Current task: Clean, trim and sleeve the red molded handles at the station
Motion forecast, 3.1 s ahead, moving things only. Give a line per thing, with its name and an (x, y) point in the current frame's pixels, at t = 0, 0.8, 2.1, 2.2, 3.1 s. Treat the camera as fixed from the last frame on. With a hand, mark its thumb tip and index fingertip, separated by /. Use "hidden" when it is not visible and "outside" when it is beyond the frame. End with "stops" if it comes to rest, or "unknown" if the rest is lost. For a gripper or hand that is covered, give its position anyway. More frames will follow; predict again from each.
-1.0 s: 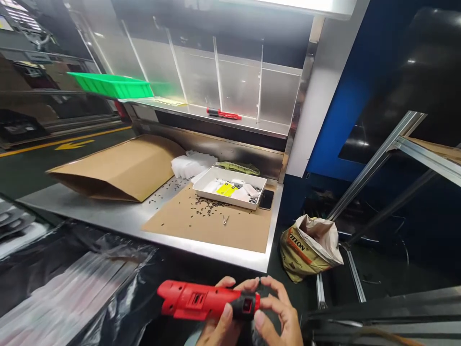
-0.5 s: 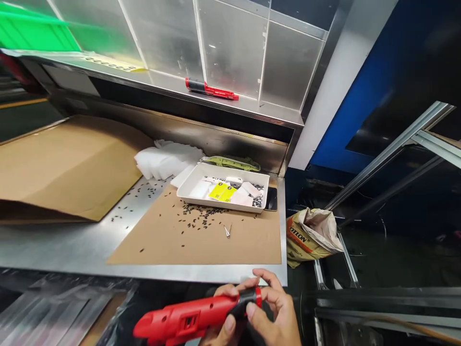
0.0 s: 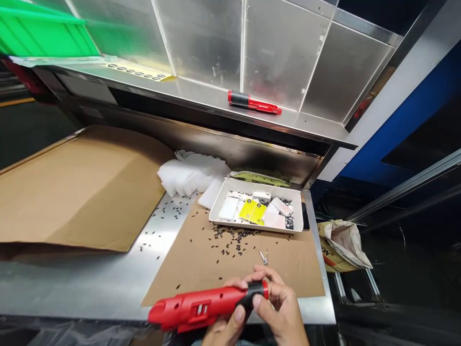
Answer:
red molded handle with black grip: (209, 305) (171, 284) (198, 258) (203, 257) (183, 229)
left hand: (236, 302)/(238, 289) (203, 274)/(203, 266) (203, 259)/(213, 241) (202, 256)/(217, 243) (177, 228)/(194, 224)
right hand: (254, 300)/(243, 298) (208, 262)/(207, 264) (193, 310)/(208, 263) (197, 314)/(205, 269) (258, 254)/(257, 254)

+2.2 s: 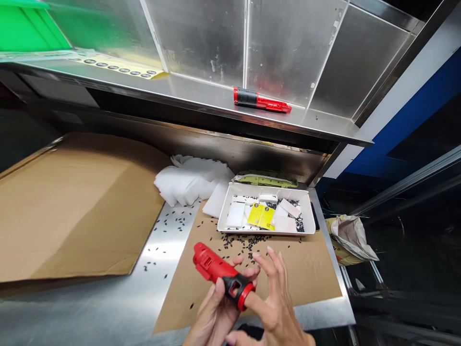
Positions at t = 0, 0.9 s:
red molded handle with black grip: (223, 276) (199, 249)
left hand: (223, 276)/(235, 256) (194, 250)/(211, 241)
right hand: (226, 341)/(229, 291) (274, 260)/(272, 259)

